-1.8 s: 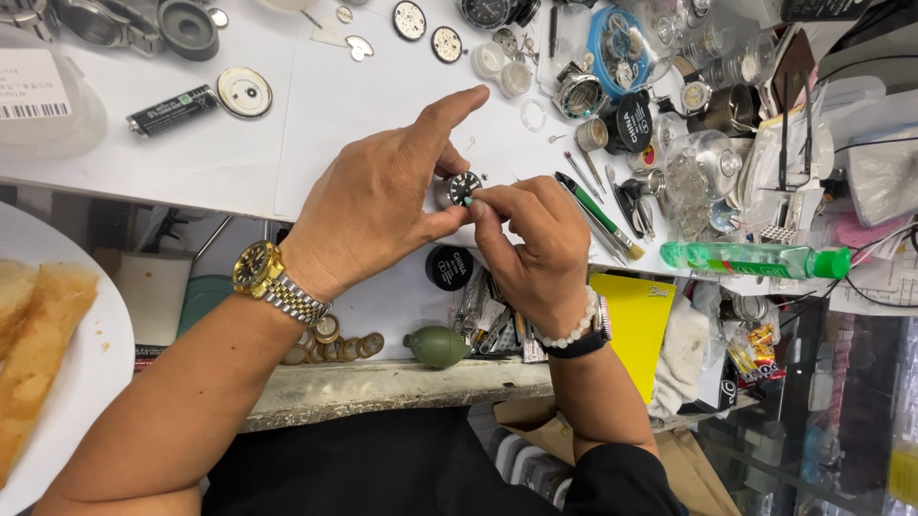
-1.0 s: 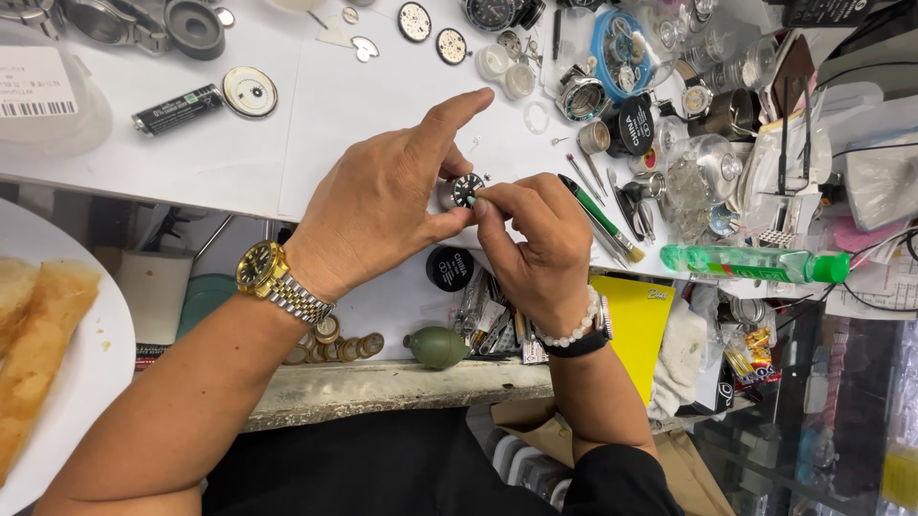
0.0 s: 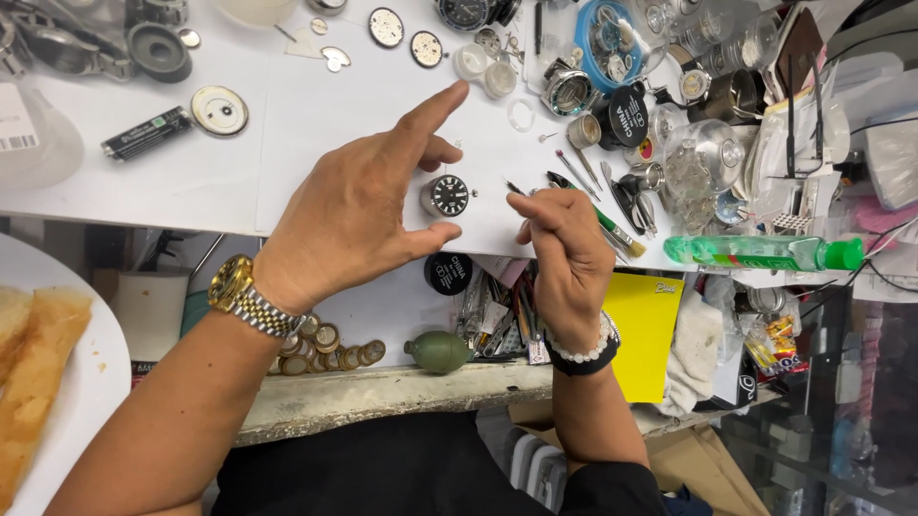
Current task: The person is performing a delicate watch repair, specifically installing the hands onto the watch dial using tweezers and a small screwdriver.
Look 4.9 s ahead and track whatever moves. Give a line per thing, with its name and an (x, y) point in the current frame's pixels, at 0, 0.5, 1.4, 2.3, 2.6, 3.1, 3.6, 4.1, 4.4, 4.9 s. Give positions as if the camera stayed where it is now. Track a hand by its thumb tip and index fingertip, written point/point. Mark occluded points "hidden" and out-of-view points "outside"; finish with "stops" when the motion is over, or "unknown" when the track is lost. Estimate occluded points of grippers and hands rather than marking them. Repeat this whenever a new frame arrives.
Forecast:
small piece of green cleaning putty: (483, 215) (517, 226) (530, 206) (520, 209) (478, 203) (469, 205) (460, 206) (464, 195) (455, 201) (458, 201)
left hand: (452, 238)/(456, 95) (447, 232)/(454, 90) (432, 219)/(453, 85) (444, 223)/(433, 71) (443, 224)/(433, 73) (441, 220)/(438, 83) stops
right hand: (538, 216)/(517, 199) (518, 235)/(526, 227) (531, 214)/(521, 191) (497, 218)/(506, 184) (477, 211)/(480, 190) (467, 207)/(454, 195) (473, 204)/(459, 195) stops

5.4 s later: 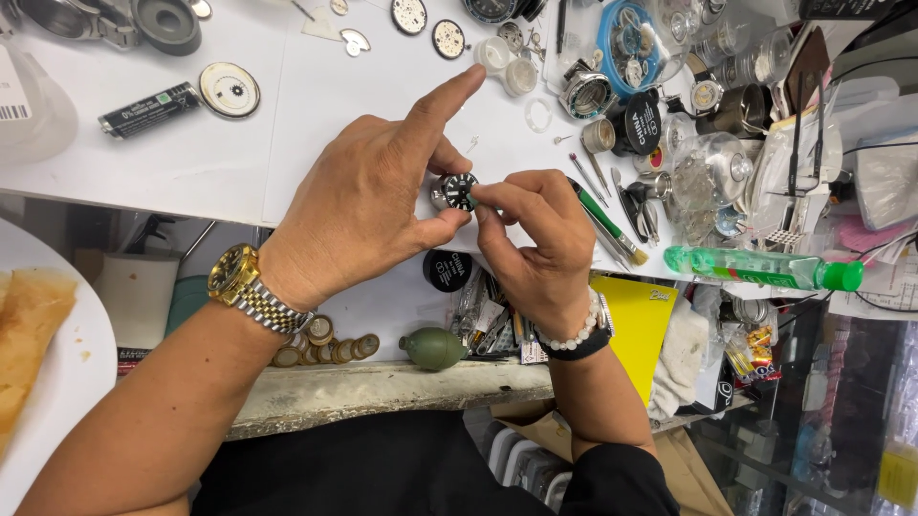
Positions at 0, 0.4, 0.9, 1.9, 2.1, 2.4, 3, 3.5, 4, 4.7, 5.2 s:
small piece of green cleaning putty: (485, 199) (487, 199) (490, 198) hidden hidden hidden hidden hidden hidden (540, 202) hidden
right hand: (486, 202)/(479, 191) (491, 202)/(482, 192) (500, 202)/(495, 190) (496, 194)/(484, 188) (493, 199)/(481, 193) (491, 199)/(480, 191) (496, 202)/(488, 193) (489, 202)/(482, 192) (486, 202)/(478, 191) (548, 208)/(544, 195) (487, 203)/(477, 193)

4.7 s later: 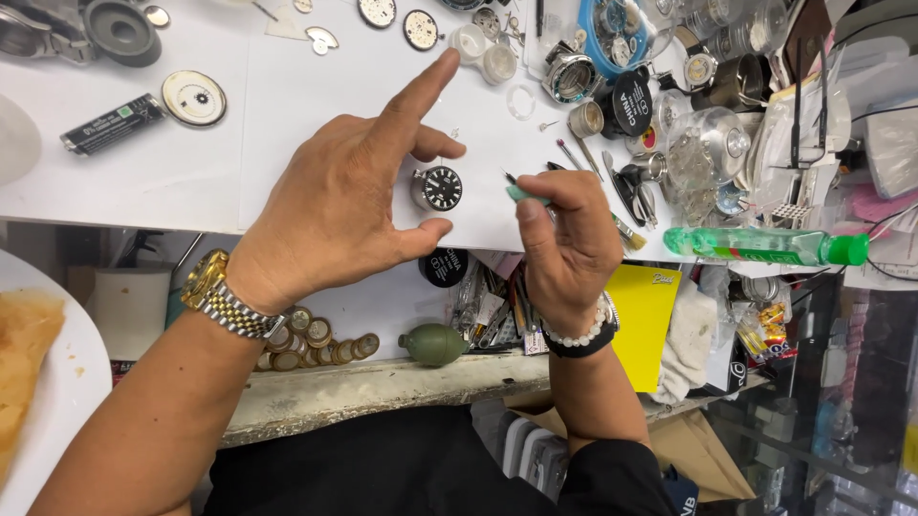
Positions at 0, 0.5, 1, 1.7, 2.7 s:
right hand: (528, 200)/(524, 186) (466, 198)/(455, 189) (467, 198)/(457, 190) (467, 198)/(451, 190) (470, 200)/(451, 197)

